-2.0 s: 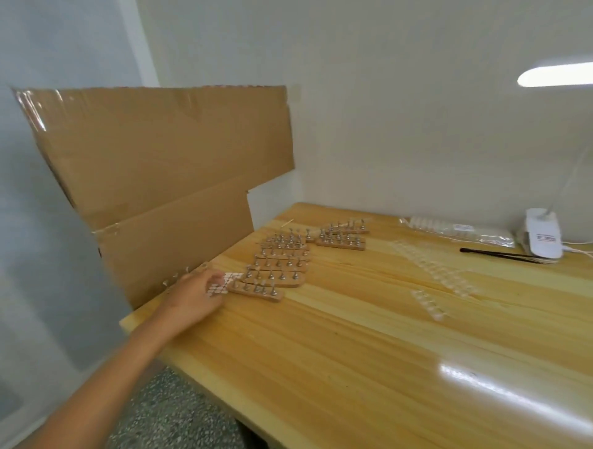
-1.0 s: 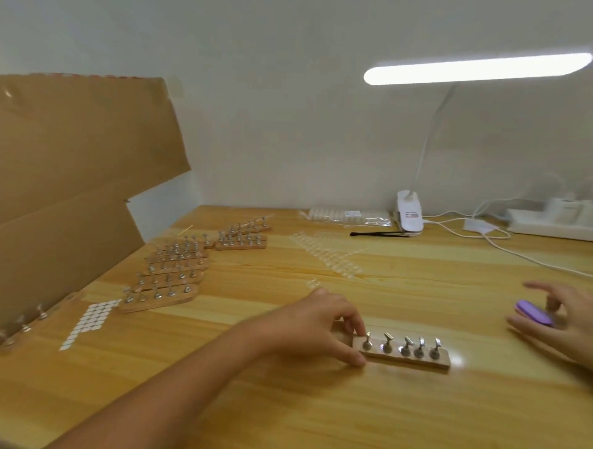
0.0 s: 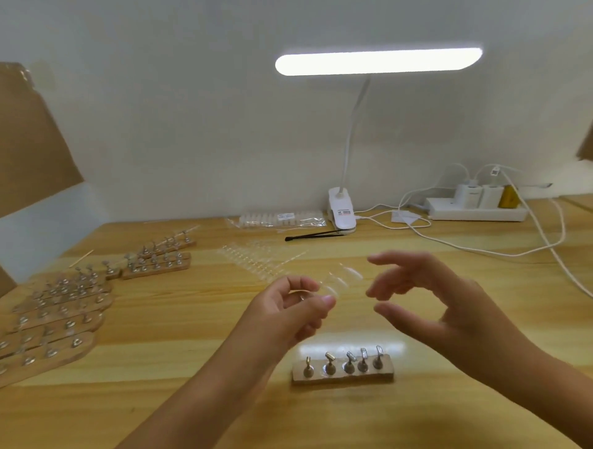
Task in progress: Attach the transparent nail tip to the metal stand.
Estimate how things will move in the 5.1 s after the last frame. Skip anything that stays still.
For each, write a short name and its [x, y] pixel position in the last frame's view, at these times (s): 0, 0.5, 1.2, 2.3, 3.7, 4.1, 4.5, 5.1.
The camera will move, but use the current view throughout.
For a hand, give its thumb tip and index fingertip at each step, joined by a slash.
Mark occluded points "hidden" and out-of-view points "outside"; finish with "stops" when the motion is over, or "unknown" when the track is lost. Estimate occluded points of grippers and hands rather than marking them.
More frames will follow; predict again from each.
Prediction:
clear strip of nail tips: [334, 282] [345, 328] [333, 330] [338, 329] [307, 313] [310, 315] [330, 330] [356, 359]
transparent nail tip: hidden hidden [384, 314] [375, 331] [381, 354] stops
left hand: [336, 305]/[321, 290] [358, 319]/[360, 317] [344, 323]/[350, 333] [354, 326]/[359, 331] [315, 303]/[317, 305] [319, 308]/[319, 304] [342, 322]/[345, 329] [367, 346]/[370, 368]
right hand: [377, 312]/[368, 265] [371, 336]/[374, 321] [389, 316]/[379, 312] [373, 335]/[371, 326] [386, 362]/[385, 356] [384, 363]/[380, 357] [393, 329]/[397, 306] [373, 359]/[369, 350]

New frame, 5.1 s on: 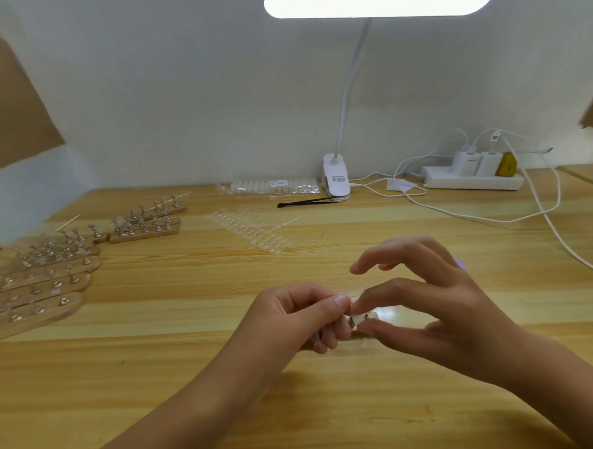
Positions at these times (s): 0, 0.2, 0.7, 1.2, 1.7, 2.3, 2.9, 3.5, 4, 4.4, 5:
clear strip of nail tips: [341, 310] [345, 315] [317, 290] [338, 310] [331, 299] [327, 293] [294, 272] [303, 270] [334, 289] [352, 304] [360, 319]
transparent nail tip: hidden hidden [375, 282] [361, 284] [359, 284] [362, 286] [352, 309] [351, 313] hidden hidden hidden
left hand: [353, 297]/[355, 319] [358, 307]/[365, 323] [337, 280]/[338, 280] [350, 292]/[369, 305] [344, 285]/[357, 293] [337, 276]/[354, 287] [299, 258]/[312, 263] [305, 258]/[318, 260] [336, 283]/[349, 292] [351, 303]/[366, 311] [366, 323]/[363, 324]
right hand: [359, 312]/[355, 304] [359, 302]/[355, 299] [380, 282]/[375, 280] [366, 294]/[358, 294] [357, 292]/[351, 279] [358, 293]/[367, 282] [355, 317]/[358, 306] [350, 318]/[358, 316] [346, 317]/[334, 295] [360, 301]/[361, 296] [363, 303]/[364, 299]

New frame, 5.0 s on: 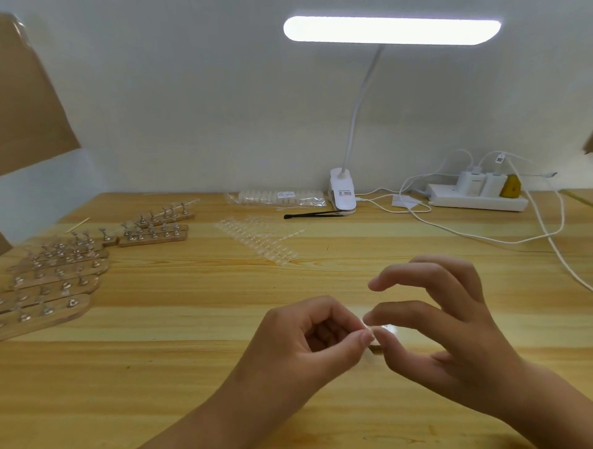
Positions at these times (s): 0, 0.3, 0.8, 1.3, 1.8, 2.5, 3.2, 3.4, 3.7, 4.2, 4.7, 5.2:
clear strip of nail tips: [368, 335] [364, 343] [350, 326] [332, 304] [328, 295] [298, 278] [308, 280] [332, 290] [354, 308] [360, 334] [366, 315] [346, 307]
transparent nail tip: hidden hidden [375, 320] [376, 306] [369, 294] [345, 326] stops
left hand: [374, 339]/[371, 340] [379, 331]/[374, 345] [356, 314]/[363, 325] [346, 294]/[349, 304] [338, 287]/[344, 299] [300, 269]/[313, 279] [310, 272]/[317, 272] [333, 288]/[334, 290] [353, 308]/[358, 315] [356, 324]/[370, 331] [365, 332]/[369, 335] [349, 306]/[357, 314]
right hand: [371, 319]/[372, 315] [370, 320]/[359, 309] [377, 309]/[381, 303] [381, 303]/[381, 296] [371, 301]/[370, 289] [348, 331]/[336, 298] [346, 337]/[350, 326] [364, 318]/[367, 282] [363, 322]/[362, 310] [365, 322]/[367, 315] [379, 318]/[372, 317] [376, 308]/[372, 310]

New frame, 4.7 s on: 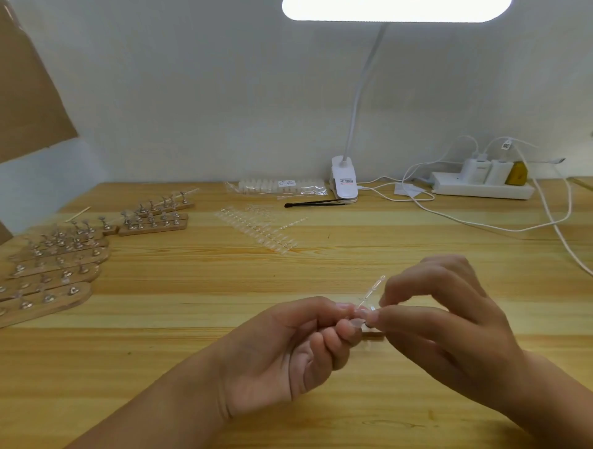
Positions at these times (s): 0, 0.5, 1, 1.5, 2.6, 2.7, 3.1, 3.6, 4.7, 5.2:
clear strip of nail tips: [365, 301] [345, 292] [356, 297] [341, 276] [290, 253] [291, 254] [293, 257] [328, 276] [232, 252] hidden
transparent nail tip: hidden [368, 299] [367, 307] [352, 286] [323, 313] stops
transparent nail tip: hidden hidden hidden hidden hidden hidden hidden hidden [375, 260] [357, 280]
left hand: [364, 317]/[369, 321] [348, 292]/[356, 300] [358, 302]/[373, 311] [341, 283]/[360, 288] [292, 248]/[307, 247] [293, 249]/[306, 247] [293, 251]/[308, 249] [329, 279]/[328, 278] [247, 266]/[241, 273] [284, 220]/[280, 202]
right hand: [379, 304]/[372, 303] [376, 294]/[372, 296] [367, 308]/[355, 300] [356, 293]/[348, 269] [326, 321]/[315, 309] [325, 320]/[314, 308] [325, 324]/[313, 287] [353, 295]/[350, 272] [384, 265]/[379, 247] [364, 285]/[351, 270]

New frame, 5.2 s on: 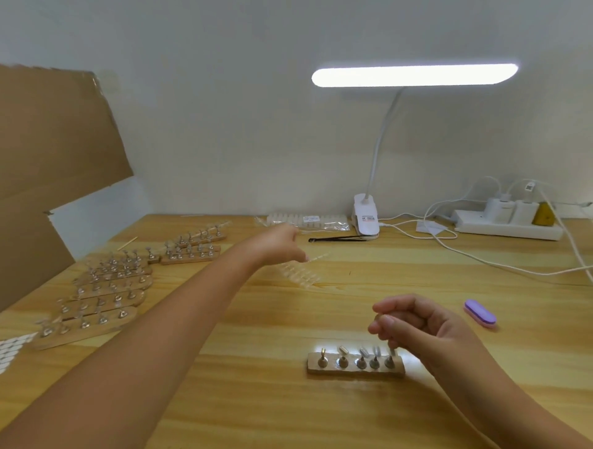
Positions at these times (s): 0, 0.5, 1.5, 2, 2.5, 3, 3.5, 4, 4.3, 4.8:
transparent nail tip: [376, 319] [357, 296] [321, 318] [321, 349] stops
left hand: [308, 256]/[305, 239] [349, 289]/[361, 293] [323, 320]/[322, 326] [328, 366]/[329, 349] [329, 361]/[322, 356] [356, 374]/[349, 356] [355, 364]/[348, 357] [353, 362]/[347, 359] [351, 361]/[345, 359] [350, 360]/[342, 359]
right hand: [383, 325]/[371, 310] [362, 307]/[354, 291] [319, 330]/[319, 311] [321, 354]/[324, 342] [319, 358]/[325, 350] [351, 363]/[341, 341] [344, 363]/[338, 349] [343, 353]/[341, 338] [347, 357]/[344, 337] [342, 364]/[336, 349]

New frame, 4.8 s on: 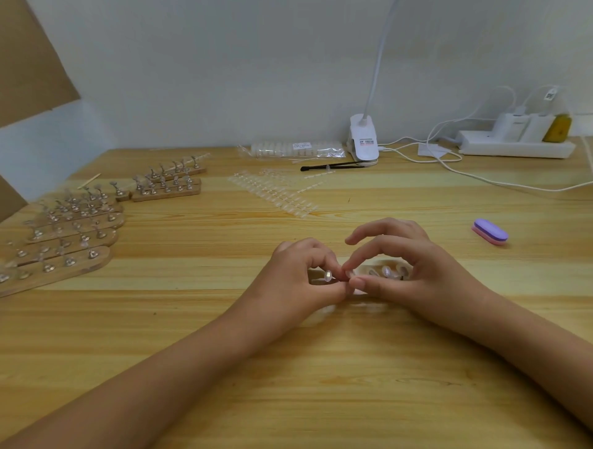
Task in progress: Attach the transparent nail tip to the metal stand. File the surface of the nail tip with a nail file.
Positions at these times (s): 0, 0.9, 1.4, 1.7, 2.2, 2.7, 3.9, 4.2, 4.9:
purple and pink nail file: [490, 231] [490, 231] [490, 231] [490, 231] [490, 231] [490, 231] [490, 230] [489, 230] [418, 213]
small metal nail stand: hidden hidden hidden hidden hidden hidden [414, 313] [412, 310] [385, 241]
transparent nail tip: hidden hidden hidden hidden hidden hidden [415, 304] [416, 304] [388, 231]
left hand: [357, 285]/[350, 284] [359, 287]/[351, 281] [378, 288]/[372, 278] [385, 291]/[373, 278] [383, 287]/[370, 283] [384, 284]/[367, 281] [355, 273]/[368, 261] [410, 324]/[418, 311] [387, 247]/[388, 240]
right hand: [352, 288]/[343, 274] [356, 295]/[343, 265] [380, 286]/[369, 268] [377, 286]/[368, 267] [374, 276]/[368, 273] [375, 282]/[362, 273] [464, 221]/[456, 216] [466, 242]/[468, 216] [433, 216]/[403, 195]

